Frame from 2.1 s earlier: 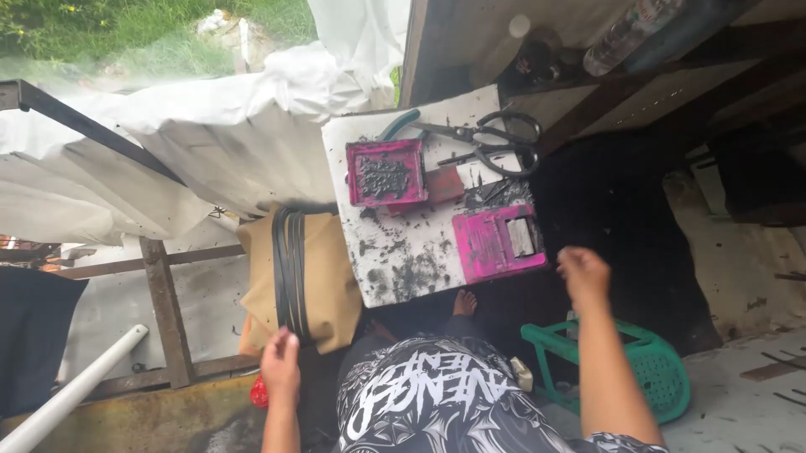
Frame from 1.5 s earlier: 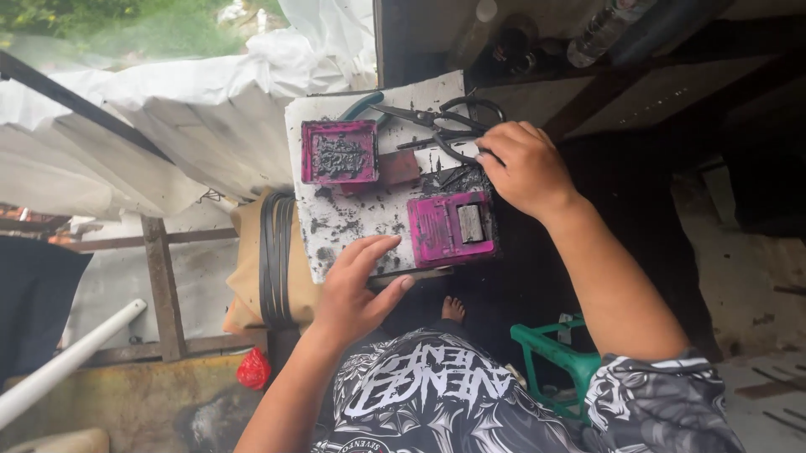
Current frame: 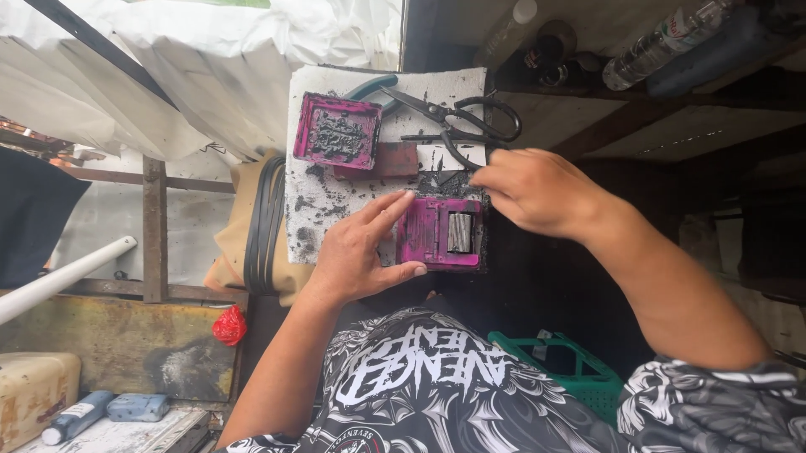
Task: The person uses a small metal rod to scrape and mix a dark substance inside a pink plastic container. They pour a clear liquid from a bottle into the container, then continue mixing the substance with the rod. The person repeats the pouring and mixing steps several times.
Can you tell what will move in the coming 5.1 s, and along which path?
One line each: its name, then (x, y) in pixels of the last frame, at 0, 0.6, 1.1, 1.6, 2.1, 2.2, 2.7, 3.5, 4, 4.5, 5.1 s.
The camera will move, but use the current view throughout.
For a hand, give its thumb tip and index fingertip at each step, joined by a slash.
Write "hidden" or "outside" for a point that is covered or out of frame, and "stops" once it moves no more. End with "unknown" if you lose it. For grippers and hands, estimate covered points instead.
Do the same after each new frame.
small metal rod: hidden (469, 236) (477, 238) (483, 238) (495, 221) (492, 220) (479, 233) (502, 223) (546, 83) hidden hidden
clear bottle with white cap: (506, 35) (506, 35) (506, 35) (506, 35) (506, 35) (506, 35) (506, 35) (506, 35) (506, 35) (510, 37) (525, 86)
left hand: (425, 271)/(412, 194) (425, 269)/(415, 197) (425, 268)/(409, 196) (425, 269)/(409, 195) (424, 268)/(410, 195) (424, 269)/(409, 196) (423, 268)/(409, 195) (419, 269)/(419, 195) (418, 274)/(417, 202) (431, 279)/(408, 189) (480, 201)/(443, 111)
right hand: (489, 184)/(486, 187) (489, 235)/(488, 243) (499, 238)/(500, 250) (503, 236)/(508, 249) (518, 220)/(506, 220) (510, 223)/(499, 220) (502, 233)/(491, 237) (509, 225)/(501, 222) (523, 93)/(547, 75) (494, 40)/(509, 24) (506, 93)/(550, 36)

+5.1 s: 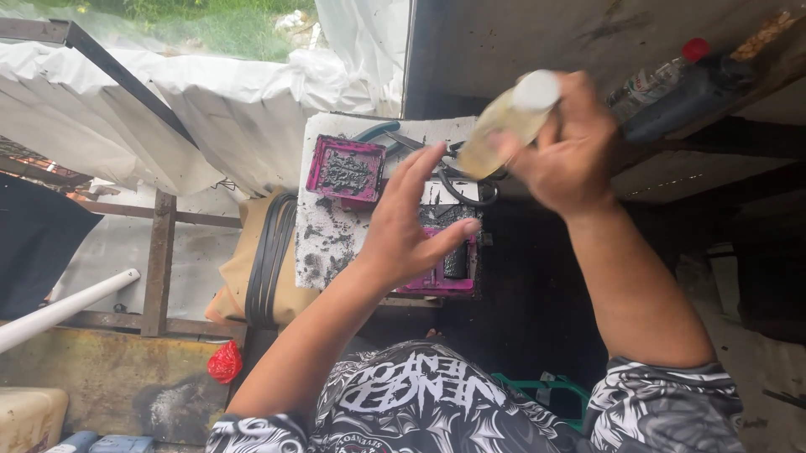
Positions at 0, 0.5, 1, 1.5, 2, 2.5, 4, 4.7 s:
clear bottle with white cap: (506, 126) (332, 239) (341, 248) (333, 258) (325, 250) (333, 250) (350, 234) (435, 227)
large black scissors: (447, 165) (446, 159) (483, 142) (459, 200) (427, 216) (420, 219) (450, 154) (454, 155)
left hand: (473, 224)/(441, 148) (369, 251)/(328, 193) (386, 257)/(356, 213) (387, 259)/(368, 230) (385, 249)/(368, 224) (390, 243)/(371, 223) (396, 231)/(374, 207) (435, 262)/(417, 151)
right hand: (494, 134)/(528, 89) (475, 182)/(475, 152) (505, 168)/(518, 145) (466, 203)/(538, 185) (484, 176)/(507, 214) (507, 172)/(498, 225) (451, 175)/(468, 159) (423, 249)/(437, 216)

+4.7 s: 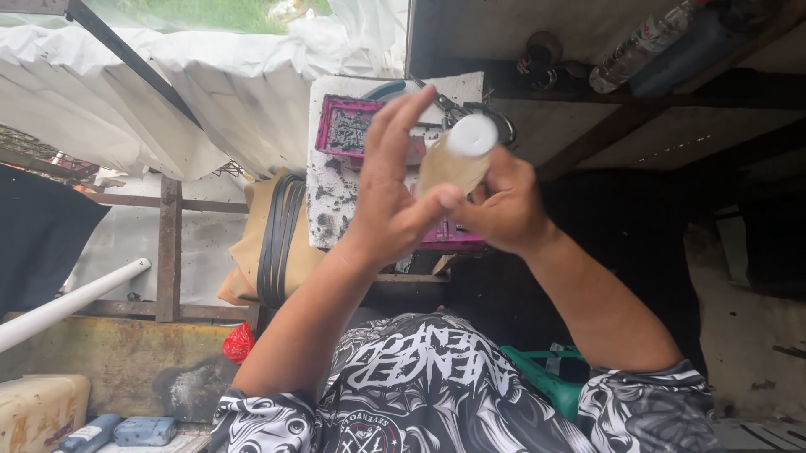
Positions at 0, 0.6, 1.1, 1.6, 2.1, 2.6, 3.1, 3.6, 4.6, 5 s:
clear bottle with white cap: (456, 159) (568, 180) (560, 191) (541, 197) (507, 197) (509, 189) (504, 194) (504, 194) (447, 65) (494, 13)
pink U-shaped plastic lid: (438, 233) (436, 214) (437, 216) (404, 229) (373, 219) (376, 218) (376, 218) (377, 216) (385, 227) (379, 225)
left hand: (457, 196)/(433, 89) (437, 246)/(430, 188) (437, 241)/(433, 185) (421, 254)/(383, 197) (397, 245)/(351, 187) (397, 243)/(353, 185) (398, 244)/(354, 186) (399, 244)/(356, 187) (403, 254)/(363, 197) (398, 247)/(361, 196)
right hand: (438, 201)/(451, 168) (538, 199)/(559, 183) (536, 210)/(558, 180) (537, 215)/(547, 175) (524, 213)/(519, 182) (525, 202)/(520, 176) (522, 203)/(514, 180) (518, 204)/(511, 180) (422, 90)/(444, 59) (478, 34)/(499, 6)

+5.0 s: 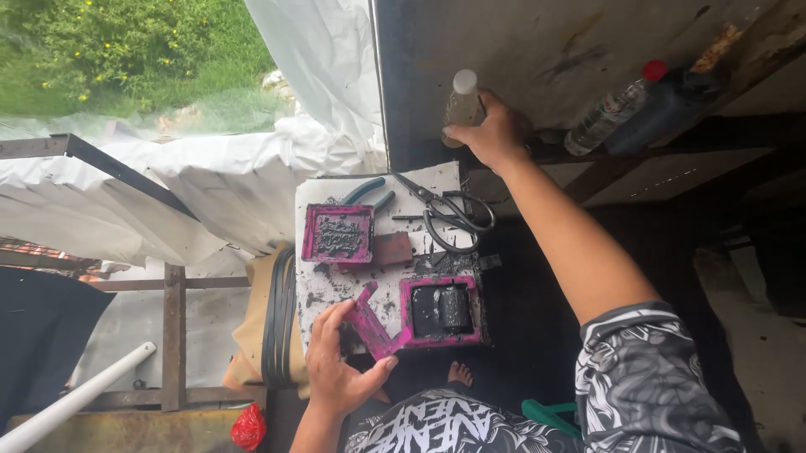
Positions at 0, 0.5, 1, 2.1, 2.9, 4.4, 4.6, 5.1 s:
clear bottle with white cap: (460, 109) (438, 126) (439, 134) (426, 146) hidden hidden hidden hidden
right hand: (448, 128)/(464, 100) (427, 147)/(434, 125) (427, 154)/(440, 126) (486, 290)/(463, 282) (463, 315)/(473, 323) (449, 322)/(465, 332) (450, 316)/(467, 327) (448, 312)/(462, 317)

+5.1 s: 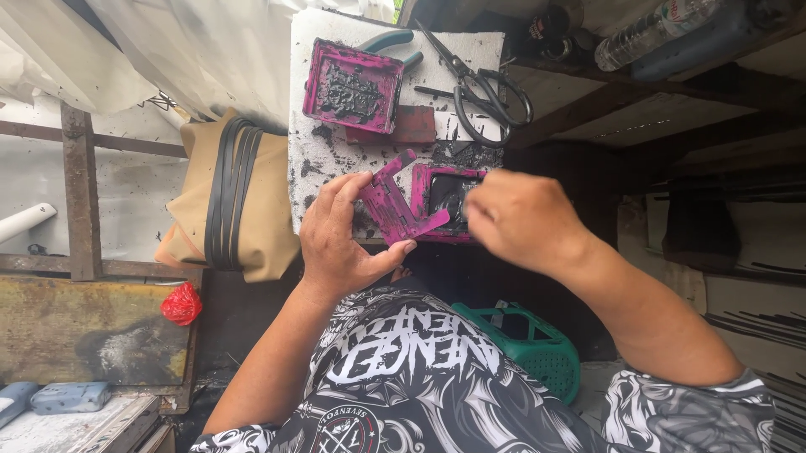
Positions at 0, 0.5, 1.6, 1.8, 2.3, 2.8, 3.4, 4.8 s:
small metal rod: hidden (461, 178) (461, 188) (461, 189) hidden hidden (466, 186) (458, 228)
right hand: (471, 207)/(485, 215) (481, 178)/(491, 191) (480, 211)/(495, 221) (480, 192)/(488, 207) (483, 202)/(497, 214) (475, 217)/(491, 229) (488, 185)/(494, 198) (478, 223)/(491, 228)

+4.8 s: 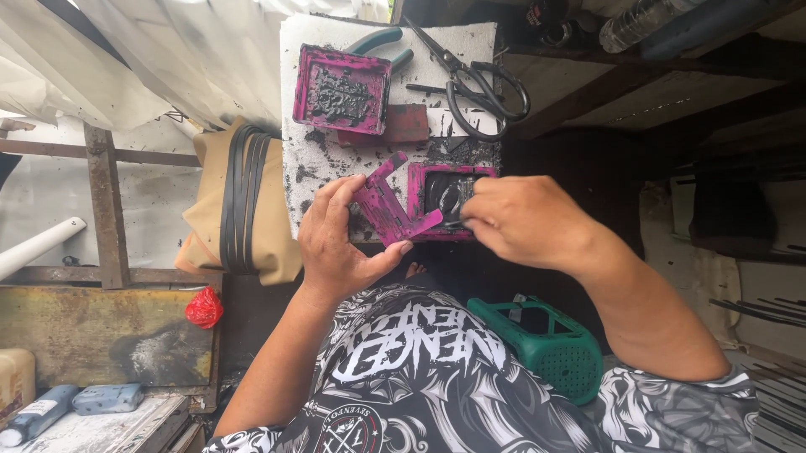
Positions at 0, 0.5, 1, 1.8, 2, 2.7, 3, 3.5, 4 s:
small metal rod: (453, 224) (453, 218) (453, 213) (467, 194) (452, 216) (462, 198) (458, 215) (461, 197) hidden
right hand: (473, 218)/(486, 223) (461, 217)/(473, 224) (471, 206)/(481, 215) (480, 192)/(489, 199) (469, 211)/(476, 214) (484, 198)/(489, 205) (473, 208)/(479, 214) (475, 196)/(479, 189) (465, 14)/outside

